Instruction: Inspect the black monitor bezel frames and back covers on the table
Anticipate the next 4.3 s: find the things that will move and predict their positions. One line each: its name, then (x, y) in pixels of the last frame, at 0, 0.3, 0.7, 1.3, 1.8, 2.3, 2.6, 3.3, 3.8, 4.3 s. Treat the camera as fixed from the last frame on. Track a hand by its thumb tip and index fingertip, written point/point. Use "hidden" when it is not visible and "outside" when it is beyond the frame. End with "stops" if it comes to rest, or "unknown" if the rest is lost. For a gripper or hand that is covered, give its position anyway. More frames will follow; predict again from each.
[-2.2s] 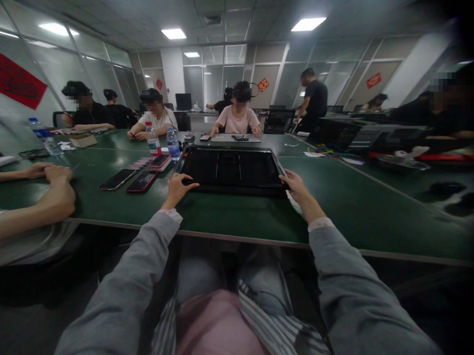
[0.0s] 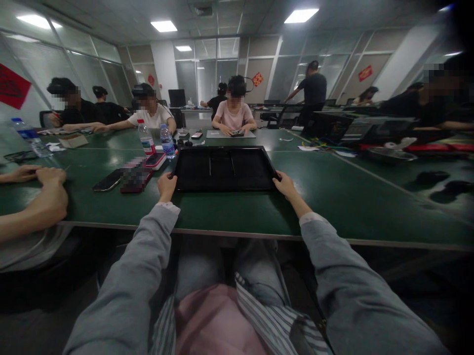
left hand: (175, 178)/(171, 173) (175, 177)/(172, 174) (174, 177)/(171, 175) (174, 176)/(170, 175) (175, 177)/(172, 175) (174, 175)/(171, 176) (173, 172)/(170, 169) (205, 178)/(198, 171) (207, 179)/(199, 171) (184, 171)/(186, 167)
right hand: (273, 180)/(272, 172) (272, 180)/(272, 172) (273, 180)/(273, 172) (274, 176)/(275, 169) (273, 177)/(272, 169) (274, 178)/(273, 170) (278, 175)/(278, 167) (238, 178)/(241, 166) (232, 178)/(237, 169) (238, 176)/(238, 170)

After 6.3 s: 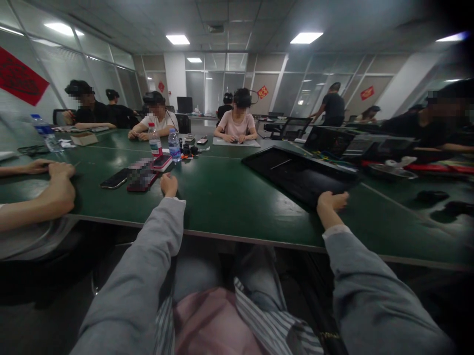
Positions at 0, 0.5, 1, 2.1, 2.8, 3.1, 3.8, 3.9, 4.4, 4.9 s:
black monitor bezel frame: (299, 175) (357, 186) hidden (230, 161) (227, 174) (227, 176) stops
black monitor back cover: (299, 177) (357, 187) stops
left hand: (172, 177)/(170, 173) (173, 178)/(172, 174) (174, 178)/(174, 175) (177, 170)/(177, 170) (182, 180)/(179, 179) stops
right hand: (331, 193)/(342, 190) (392, 205)/(398, 194) unknown

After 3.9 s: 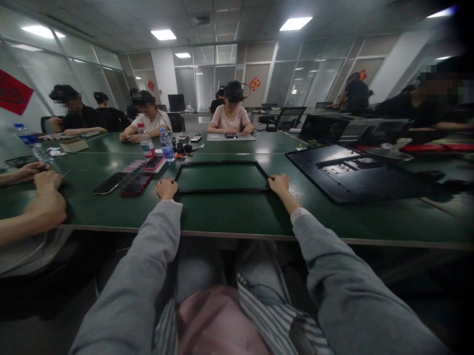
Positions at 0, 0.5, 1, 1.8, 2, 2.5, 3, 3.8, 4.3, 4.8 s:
black monitor bezel frame: (222, 177) (222, 176) (222, 176) (225, 166) (227, 152) (226, 153) (225, 152) (221, 170) (223, 173) (224, 174)
left hand: (176, 183)/(174, 180) (175, 183)/(174, 180) (175, 182)/(174, 180) (174, 176)/(173, 172) (171, 170)/(169, 166) (174, 175)/(170, 169) (174, 177)/(168, 170) (173, 181)/(173, 179) (176, 184)/(175, 181) (178, 180)/(176, 179)
right hand: (270, 179)/(272, 177) (270, 181)/(272, 178) (270, 181)/(272, 178) (275, 174)/(275, 170) (281, 169)/(284, 163) (275, 172)/(274, 172) (272, 177)/(272, 174) stops

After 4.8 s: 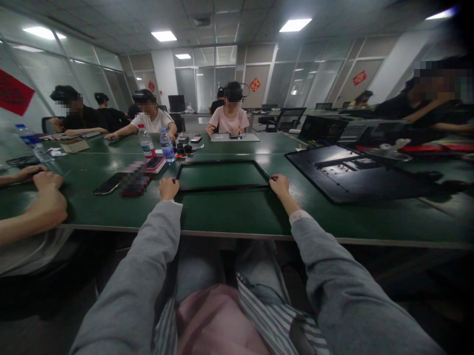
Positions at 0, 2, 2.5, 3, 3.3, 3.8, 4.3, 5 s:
black monitor bezel frame: (223, 175) (221, 133) (222, 144) (228, 164) (225, 168) (222, 170) (225, 169) (226, 170)
black monitor back cover: (355, 174) hidden (223, 171) stops
left hand: (177, 180)/(175, 179) (185, 171)/(182, 174) (187, 173)/(182, 173) (193, 184)/(187, 181) (192, 189)/(186, 186) (175, 178)/(171, 173) (177, 180)/(176, 177) (179, 182)/(178, 179)

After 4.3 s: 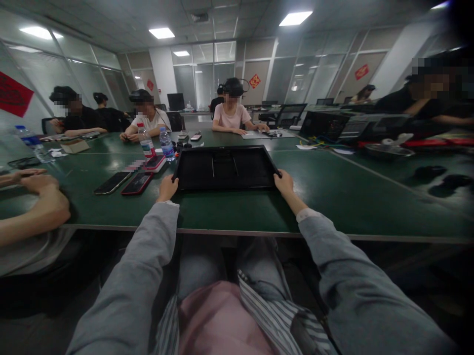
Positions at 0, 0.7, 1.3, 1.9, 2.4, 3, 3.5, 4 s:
left hand: (178, 179)/(176, 176) (179, 181)/(179, 178) (173, 176)/(173, 180) (178, 175)/(174, 172) (214, 182)/(215, 175) (212, 179)/(214, 174) (211, 180)/(213, 176) (178, 175)/(178, 169)
right hand: (275, 175)/(275, 170) (277, 175)/(277, 171) (274, 176)/(275, 170) (270, 172)/(273, 166) (221, 180)/(221, 175) stops

